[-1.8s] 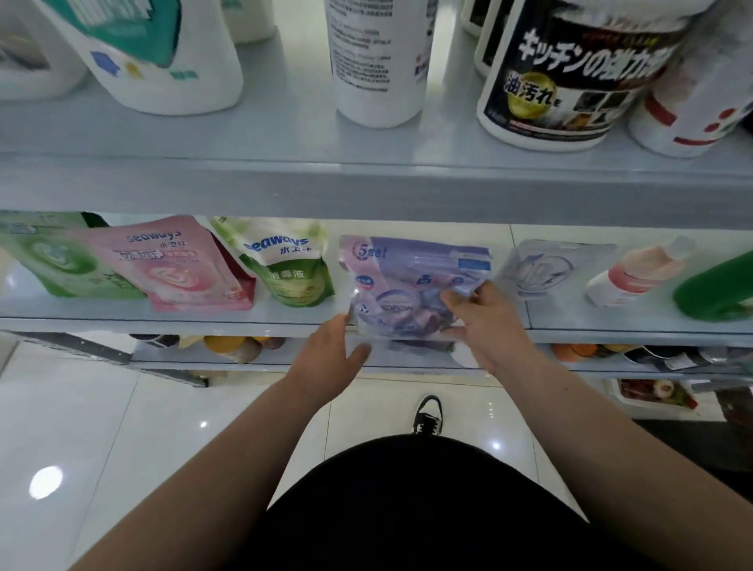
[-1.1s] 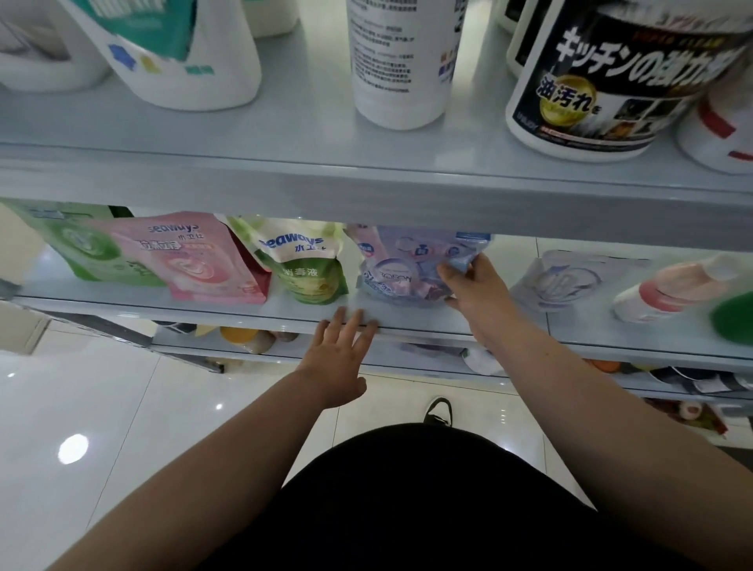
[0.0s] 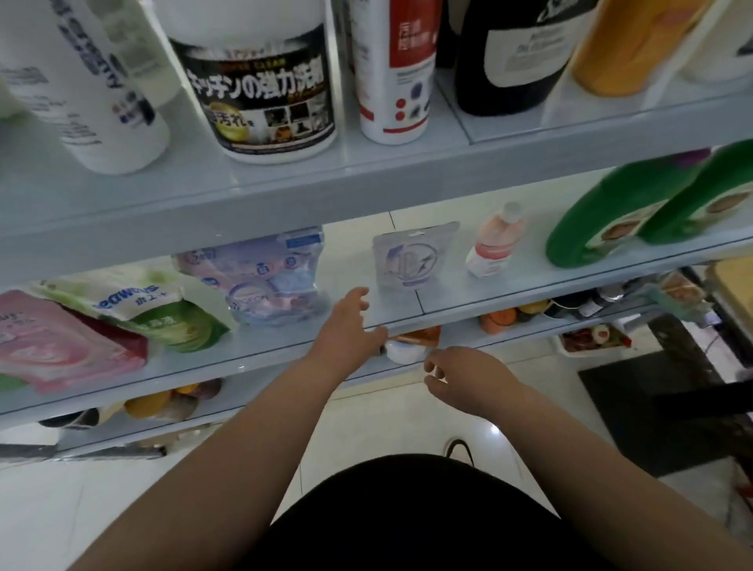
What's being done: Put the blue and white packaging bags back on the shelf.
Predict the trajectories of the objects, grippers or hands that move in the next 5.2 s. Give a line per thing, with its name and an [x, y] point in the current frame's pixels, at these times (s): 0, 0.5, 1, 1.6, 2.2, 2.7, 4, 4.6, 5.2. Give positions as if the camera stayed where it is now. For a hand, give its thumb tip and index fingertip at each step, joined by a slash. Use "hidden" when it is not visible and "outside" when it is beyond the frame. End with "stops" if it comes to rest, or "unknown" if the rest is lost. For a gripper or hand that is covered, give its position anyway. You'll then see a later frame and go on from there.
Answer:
small white pouch: [413, 258] [413, 266] [421, 310] [400, 388] [481, 391] [546, 381] [427, 334] [407, 278] [385, 272]
left hand: [386, 329]/[367, 289] [386, 264]/[388, 261] [397, 314]/[391, 318] [431, 448]/[438, 462] [478, 444]/[462, 404] [524, 389]/[552, 406] [386, 356]/[397, 358] [386, 362]/[374, 318] [383, 363]/[373, 314]
right hand: [426, 376]/[427, 369] [472, 329]/[470, 326] [437, 314]/[427, 307] [407, 416]/[398, 394] [487, 433]/[482, 385] [593, 370]/[558, 383] [458, 330]/[447, 321] [433, 270]/[422, 263] [408, 260]/[408, 263]

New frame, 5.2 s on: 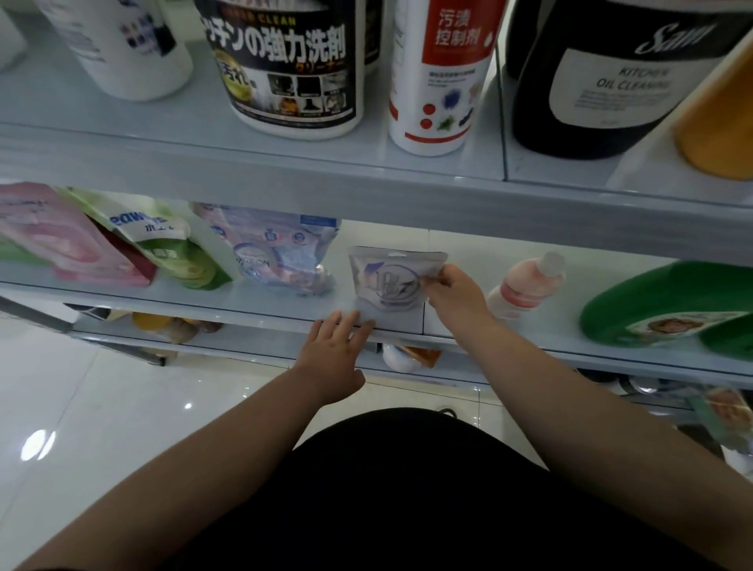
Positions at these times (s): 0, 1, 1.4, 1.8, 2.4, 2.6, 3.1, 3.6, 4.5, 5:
small pink bottle: [525, 287] [525, 287] [528, 312] [555, 388] [509, 419] [486, 444] [524, 470] [598, 460] [564, 451] [492, 462]
left hand: [361, 369]/[370, 316] [535, 329]/[501, 265] [558, 319]/[519, 302] [556, 354]/[559, 364] [506, 494]/[477, 419] [494, 514]/[453, 440] [501, 548]/[513, 465] [578, 440]/[625, 481] [581, 491]/[542, 444] [520, 479]/[498, 444]
right hand: [422, 276]/[421, 278] [555, 431]/[550, 411] [608, 417]/[597, 403] [581, 360]/[546, 370] [528, 425]/[494, 380] [485, 489]/[485, 399] [550, 467]/[530, 400] [617, 407]/[555, 415] [599, 406]/[578, 376] [525, 439]/[515, 401]

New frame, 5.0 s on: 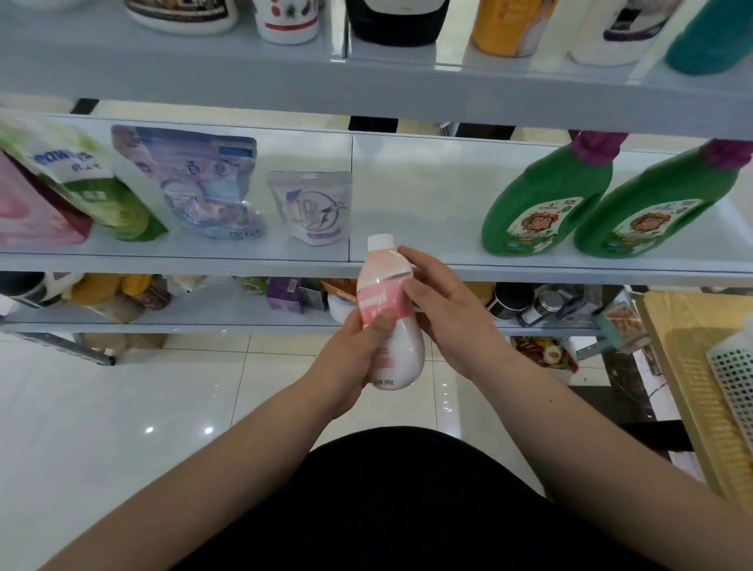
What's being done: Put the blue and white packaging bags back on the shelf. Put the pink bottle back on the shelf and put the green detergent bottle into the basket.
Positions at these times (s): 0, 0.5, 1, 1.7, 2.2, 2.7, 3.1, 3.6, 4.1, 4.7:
small pink bottle: [388, 313] [338, 332] [323, 360] [388, 259] [408, 210] [402, 210] stops
green detergent bottle: [546, 199] [546, 199] [546, 199] [546, 199] [546, 199] [546, 199] [546, 199] [546, 199] [552, 204] [569, 252]
magenta bottle cap: [599, 146] [599, 146] [599, 146] [599, 146] [599, 146] [599, 146] [599, 146] [599, 146] [605, 152] [647, 154]
left hand: [398, 304]/[396, 306] [341, 368]/[314, 317] [328, 385]/[335, 337] [394, 285]/[386, 271] [367, 290]/[367, 253] [349, 304]/[363, 262] [355, 316]/[361, 297] [446, 333]/[450, 312] [556, 222]/[519, 176] [598, 242]/[544, 230]
right hand: [405, 282]/[394, 252] [360, 284]/[372, 307] [341, 282]/[350, 299] [383, 248]/[399, 227] [402, 204]/[417, 179] [391, 205]/[411, 182] [415, 277]/[415, 267] [484, 350]/[480, 339] [578, 315]/[566, 305] [615, 274]/[608, 255]

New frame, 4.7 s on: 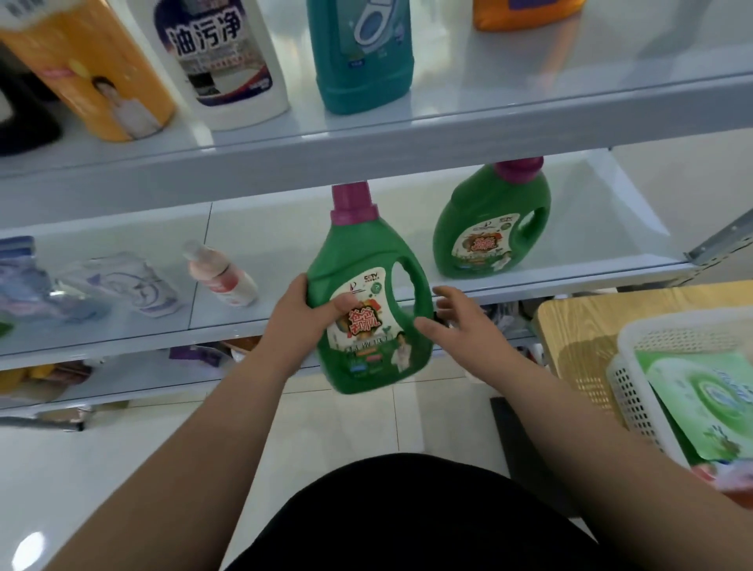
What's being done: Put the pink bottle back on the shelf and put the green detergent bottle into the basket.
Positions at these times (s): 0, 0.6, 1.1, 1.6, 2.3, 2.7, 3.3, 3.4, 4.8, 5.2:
green detergent bottle: [367, 300] [274, 358] [254, 420] [291, 392] [319, 413] [342, 397] [337, 422] [323, 427] [297, 443] [296, 434]
magenta bottle cap: [353, 202] [205, 260] [170, 352] [232, 309] [220, 340] [288, 315] [361, 412] [343, 421] [324, 444] [340, 444]
left hand: [362, 296]/[334, 281] [287, 359]/[244, 307] [214, 389]/[242, 407] [244, 447]/[238, 386] [283, 410]/[320, 362] [281, 372]/[308, 371] [331, 469]/[300, 396] [315, 474]/[290, 399] [294, 484]/[269, 407] [289, 483]/[263, 415]
right hand: [412, 320]/[424, 292] [296, 376]/[293, 362] [284, 423]/[280, 420] [281, 456]/[334, 395] [362, 413]/[353, 370] [389, 400]/[402, 355] [369, 353]/[400, 377] [359, 357]/[386, 385] [340, 422]/[352, 361] [379, 412]/[365, 377]

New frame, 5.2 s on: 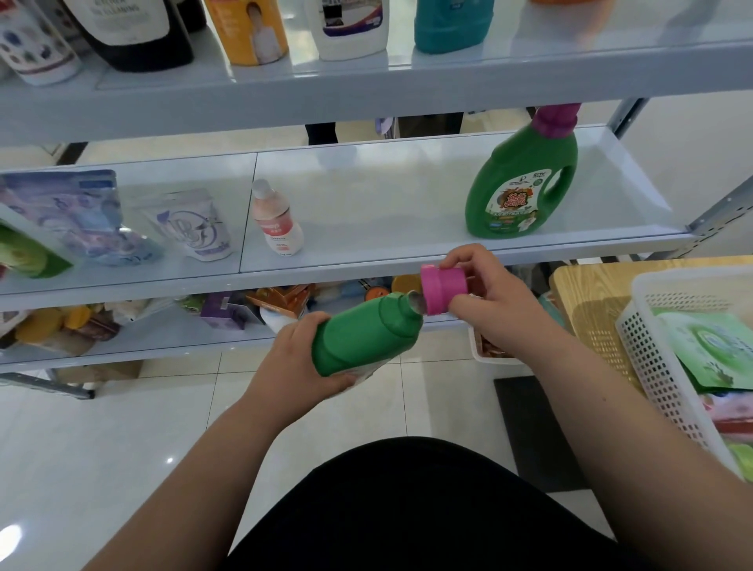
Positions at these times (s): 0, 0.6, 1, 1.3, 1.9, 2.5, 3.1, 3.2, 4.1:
green detergent bottle: [362, 338] [356, 345] [354, 348] [346, 346] [334, 349] [400, 346] [677, 331] [717, 349] [722, 347]
magenta bottle cap: [444, 288] [416, 321] [411, 330] [405, 323] [395, 308] [454, 249] outside outside outside
left hand: [357, 376]/[335, 320] [347, 383]/[332, 324] [337, 387]/[325, 328] [330, 382]/[315, 324] [322, 376]/[310, 312] [383, 318]/[377, 281] [677, 305]/[645, 277] [726, 320]/[691, 292] [731, 319]/[734, 303]
right hand: [448, 303]/[442, 269] [432, 340]/[404, 305] [402, 326]/[406, 309] [397, 332]/[402, 297] [375, 294]/[390, 290] [453, 330]/[449, 320] [738, 364]/outside outside outside

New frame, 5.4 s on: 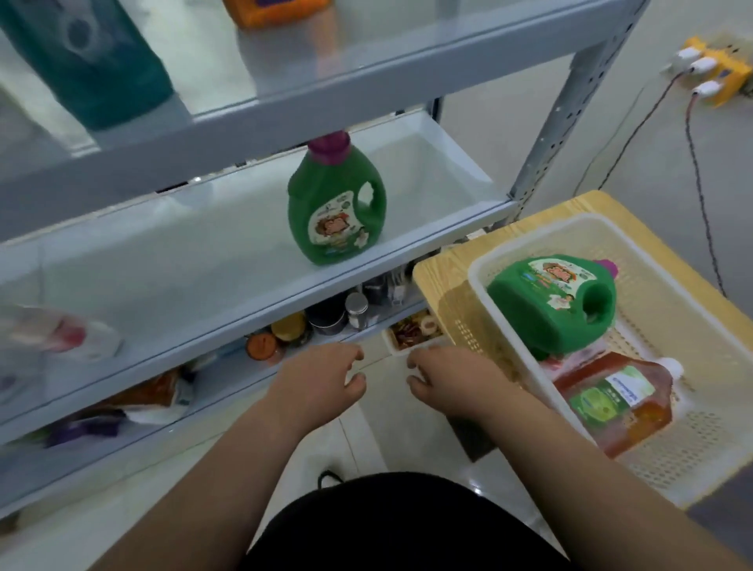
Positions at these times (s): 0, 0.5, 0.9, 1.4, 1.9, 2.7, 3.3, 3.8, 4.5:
green detergent bottle: [337, 204] [337, 204] [335, 206] [337, 235] [328, 313] [390, 365] [372, 390] [251, 397] [236, 423]
left hand: [364, 367]/[365, 348] [297, 335]/[297, 318] [295, 331]/[285, 285] [296, 322]/[282, 294] [290, 321]/[292, 308] [340, 368]/[383, 372] [328, 402]/[342, 397] [264, 425]/[225, 350] [209, 452]/[207, 389]
right hand: [406, 373]/[407, 359] [356, 299]/[358, 287] [364, 204]/[371, 172] [364, 245]/[358, 230] [369, 293]/[366, 293] [418, 330]/[411, 325] [402, 343]/[379, 354] [302, 390]/[276, 353] [251, 438]/[274, 369]

